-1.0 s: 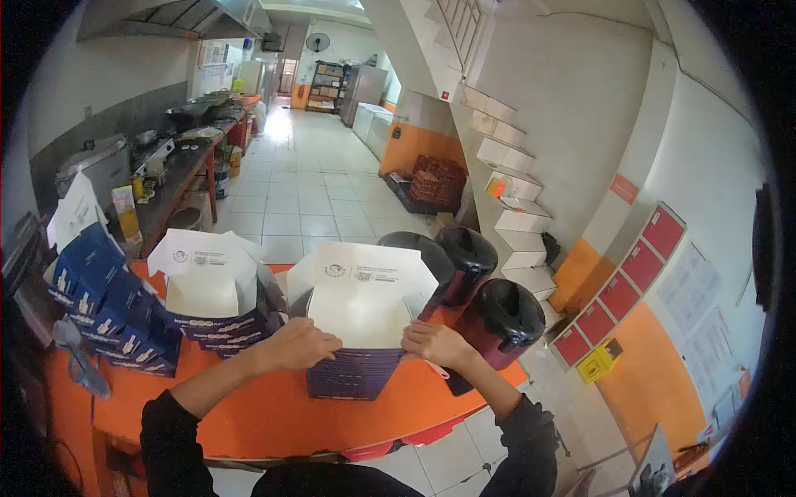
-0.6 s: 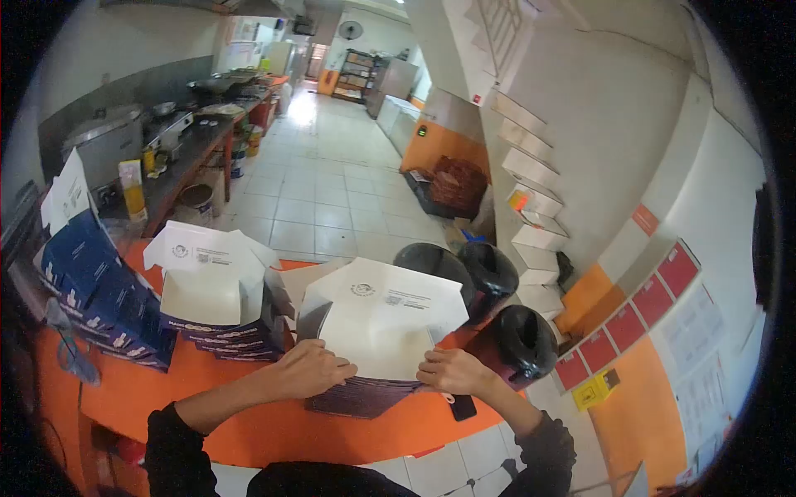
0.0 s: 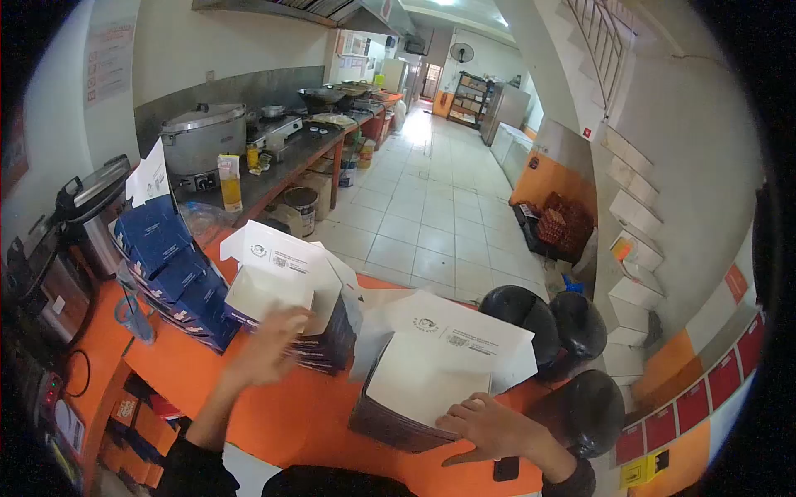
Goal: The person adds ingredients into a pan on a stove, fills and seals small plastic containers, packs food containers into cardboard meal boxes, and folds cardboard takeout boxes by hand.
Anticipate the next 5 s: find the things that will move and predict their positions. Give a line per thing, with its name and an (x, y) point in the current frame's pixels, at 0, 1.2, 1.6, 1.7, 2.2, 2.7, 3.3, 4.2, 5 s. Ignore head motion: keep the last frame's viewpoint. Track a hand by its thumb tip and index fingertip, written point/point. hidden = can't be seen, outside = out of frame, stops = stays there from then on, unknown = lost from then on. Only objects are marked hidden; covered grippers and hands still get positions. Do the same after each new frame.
blue and white cardboard meal box: (281, 288) (428, 351) (444, 351) (444, 351) (446, 352) (460, 343) (461, 344) (449, 355) (462, 366)
left hand: (300, 359)/(318, 324) (371, 402)/(376, 376) (376, 403)/(369, 375) (374, 402)/(368, 375) (373, 401)/(372, 376) (378, 397)/(373, 384) (381, 391)/(372, 379) (472, 432)/(496, 420) (431, 357)/(418, 339)
right hand: (448, 460)/(442, 423) (477, 433)/(472, 413) (449, 422)/(442, 407) (449, 422)/(443, 404) (391, 404)/(371, 369) (384, 398)/(369, 364) (387, 397)/(373, 362) (484, 400)/(477, 383) (510, 389)/(510, 385)

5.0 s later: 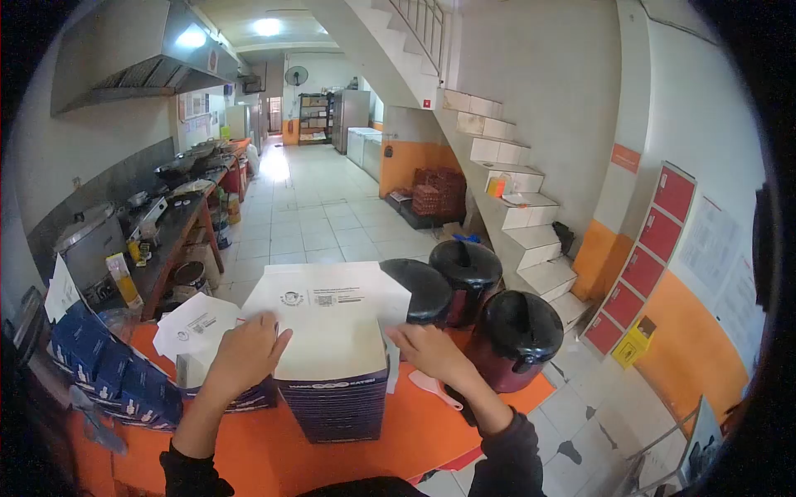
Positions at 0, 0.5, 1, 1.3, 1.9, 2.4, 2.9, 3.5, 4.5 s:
blue and white cardboard meal box: (330, 333) (322, 339) (311, 344) (303, 338) (303, 338) hidden hidden hidden hidden
blue and white cardboard meal box: (205, 350) (205, 350) (205, 350) (210, 348) (225, 265) (321, 321) stops
left hand: (298, 335)/(285, 327) (278, 344)/(278, 348) (268, 341)/(263, 351) (220, 388)/(218, 379) (230, 378)/(225, 368) (297, 395)/(281, 377) (298, 398)/(277, 376) (288, 391)/(273, 379) (373, 379)/(383, 359)
right hand: (387, 336)/(394, 334) (379, 341)/(382, 345) (376, 337)/(381, 340) (373, 324)/(392, 337) (256, 357)/(242, 340) (358, 370)/(351, 354) (321, 380)/(288, 353) (288, 375)/(260, 348) (384, 346)/(379, 338)

